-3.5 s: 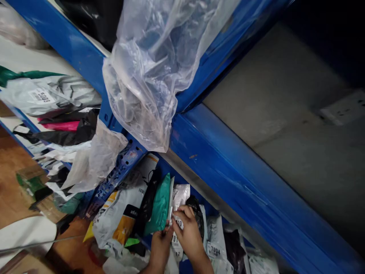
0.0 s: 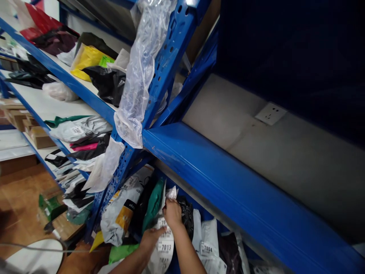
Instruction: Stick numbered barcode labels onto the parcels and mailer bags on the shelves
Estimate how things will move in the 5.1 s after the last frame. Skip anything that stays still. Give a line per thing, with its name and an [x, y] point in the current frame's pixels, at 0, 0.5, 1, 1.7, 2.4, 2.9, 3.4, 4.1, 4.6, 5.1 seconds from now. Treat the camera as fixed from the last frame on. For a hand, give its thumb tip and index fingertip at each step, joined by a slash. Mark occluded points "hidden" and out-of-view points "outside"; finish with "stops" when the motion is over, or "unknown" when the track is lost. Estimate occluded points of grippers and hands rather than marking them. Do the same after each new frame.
strip of numbered barcode labels: [164, 247] [160, 258] [160, 248] [159, 232] [160, 238] [167, 240] [166, 241] [149, 254] [148, 231] [152, 240]
barcode label 7011: [164, 224] [161, 241] hidden hidden [163, 226] [166, 215] [165, 214] [163, 216] hidden hidden
barcode label 7012: [165, 234] [161, 256] hidden hidden [161, 238] [168, 230] [166, 225] [153, 241] [149, 209] [151, 212]
barcode label 7013: [165, 248] [158, 271] hidden hidden [158, 252] [169, 244] [167, 239] [147, 262] [148, 222] [152, 224]
barcode label 7015: [163, 262] hidden hidden hidden hidden hidden [167, 253] [156, 244] [148, 237] [152, 238]
right hand: [167, 207]/[164, 204] [165, 202]/[167, 192] unknown

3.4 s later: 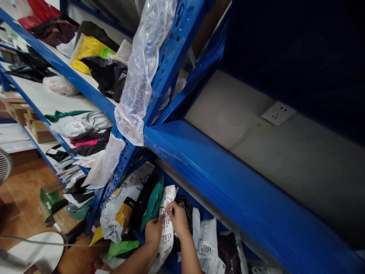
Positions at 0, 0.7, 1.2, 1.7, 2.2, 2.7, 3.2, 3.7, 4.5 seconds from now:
strip of numbered barcode labels: [165, 240] [148, 253] [148, 229] [151, 238] [151, 245] [134, 245] [141, 234] stops
barcode label 7012: [166, 224] [154, 240] [151, 208] [154, 211] [154, 213] hidden hidden hidden hidden
barcode label 7013: [167, 237] [147, 260] [149, 221] [153, 222] [145, 225] [136, 228] [141, 215] [141, 213] [143, 208]
barcode label 7015: [167, 252] [156, 242] [148, 235] [152, 236] [150, 234] [135, 243] [140, 227] stops
barcode label 7016: hidden hidden [147, 246] [151, 250] [152, 250] [133, 260] [142, 240] [145, 237] [146, 240]
teal mailer bag: [153, 202] [153, 202] [153, 202] [153, 202] [156, 194] stops
right hand: [168, 208]/[166, 209] [166, 211]/[163, 204] [158, 201]/[156, 198] [156, 208]/[151, 207] [158, 208]/[152, 211] [142, 210]/[135, 210] [149, 214]/[144, 212] [144, 208]/[144, 209] [148, 202]/[145, 205]

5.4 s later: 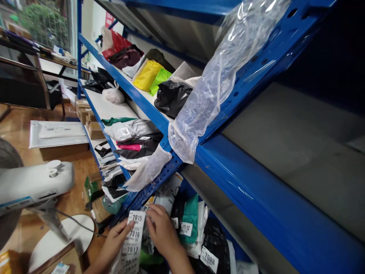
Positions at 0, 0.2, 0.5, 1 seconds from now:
strip of numbered barcode labels: [133, 242] [135, 230] [141, 229] [142, 227]
barcode label 7015: [137, 218] [139, 209] [146, 210] [146, 209]
barcode label 7016: [134, 234] [136, 223] [141, 225] [142, 223]
barcode label 7017: [132, 250] [134, 237] [140, 237] [141, 235]
barcode label 7018: [131, 264] [133, 249] hidden hidden
left hand: [134, 222]/[138, 223] [138, 212]/[141, 213] [143, 212]/[143, 217] [143, 211]/[143, 214]
right hand: [153, 216]/[148, 212] [148, 208]/[146, 206] [146, 210]/[148, 211] [151, 208]/[148, 207]

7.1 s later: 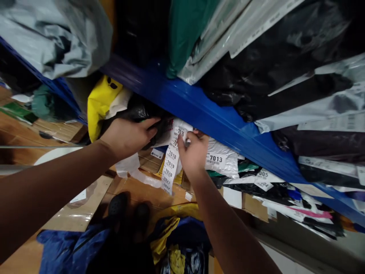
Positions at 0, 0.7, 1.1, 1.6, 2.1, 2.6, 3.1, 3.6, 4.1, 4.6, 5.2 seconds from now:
strip of numbered barcode labels: [172, 158] [168, 162] [167, 162] [172, 159] [172, 173] [172, 174] [178, 167] [179, 164] [154, 163] [160, 154] [158, 156]
barcode label 7016: [182, 132] [182, 142] [181, 141] [184, 145] [178, 154] [177, 155] [178, 145] [178, 142] hidden hidden hidden
barcode label 7017: [176, 144] [175, 151] [173, 151] [175, 155] [175, 167] [174, 167] [179, 158] [179, 155] [154, 151] [160, 131] [156, 131]
barcode label 7018: [172, 155] [169, 159] [168, 159] [167, 164] hidden hidden hidden [179, 167] [156, 165] [160, 145] [158, 142]
barcode label 7019: [171, 164] [165, 167] [163, 166] hidden hidden hidden hidden hidden hidden hidden hidden
barcode label 7020: [168, 174] [161, 174] [159, 174] hidden hidden hidden hidden hidden hidden hidden hidden
dark plastic mailer bag: [143, 116] [130, 117] [127, 118] [126, 123] stops
left hand: [150, 135]/[154, 130] [149, 134]/[154, 131] [148, 134]/[155, 131] [158, 144]/[164, 140] [177, 150]/[180, 156] [177, 150]/[176, 157] [183, 144]/[181, 150] [178, 146]/[179, 154] [152, 157]/[154, 157] [157, 130]/[161, 136] [156, 128]/[158, 143]
right hand: [179, 137]/[179, 140] [182, 144]/[187, 153] [181, 144]/[186, 154] [182, 147]/[182, 147] [181, 157]/[184, 152] [183, 154]/[184, 151] [186, 140]/[185, 142] [185, 138]/[183, 141] [170, 141]/[159, 134] [159, 130]/[164, 131] [163, 128]/[166, 128]

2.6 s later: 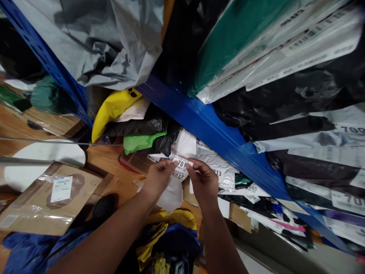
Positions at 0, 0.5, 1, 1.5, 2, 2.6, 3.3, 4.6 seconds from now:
strip of numbered barcode labels: [176, 183] [182, 176] [181, 173] [160, 171] [166, 163] [164, 164] [156, 159] [165, 161]
barcode label 7016: [181, 164] [184, 155] [182, 152] hidden hidden hidden hidden hidden
barcode label 7017: [178, 176] [183, 168] [182, 165] [161, 160] [168, 140] [164, 139] hidden hidden
barcode label 7018: hidden hidden [182, 177] [163, 174] [167, 154] [164, 151] [156, 143] [160, 140]
left hand: [184, 161]/[180, 167] [190, 156]/[185, 161] [184, 156]/[181, 163] [160, 165]/[160, 165] [167, 139]/[167, 144] [166, 138]/[164, 151] [149, 137]/[152, 144] [160, 141]/[157, 156]
right hand: [187, 164]/[187, 161] [191, 151]/[189, 153] [189, 148]/[186, 150] [177, 151]/[167, 143] [168, 139]/[172, 140] [171, 137]/[172, 137] [167, 138]/[161, 137] [167, 132]/[166, 132]

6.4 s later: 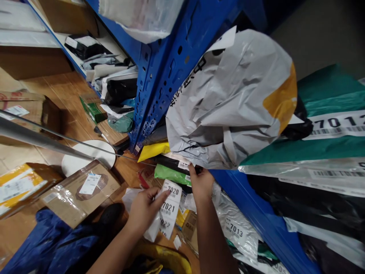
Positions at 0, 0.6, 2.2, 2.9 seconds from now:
strip of numbered barcode labels: [168, 207] [175, 180] [153, 186] [154, 172]
barcode label 7020: [172, 190] [180, 164] hidden [175, 159]
left hand: [169, 189]/[162, 200] [180, 162]/[178, 165] [157, 172]/[154, 183] [155, 161]/[159, 166]
right hand: [190, 163]/[191, 166] [192, 168]/[185, 162] unknown

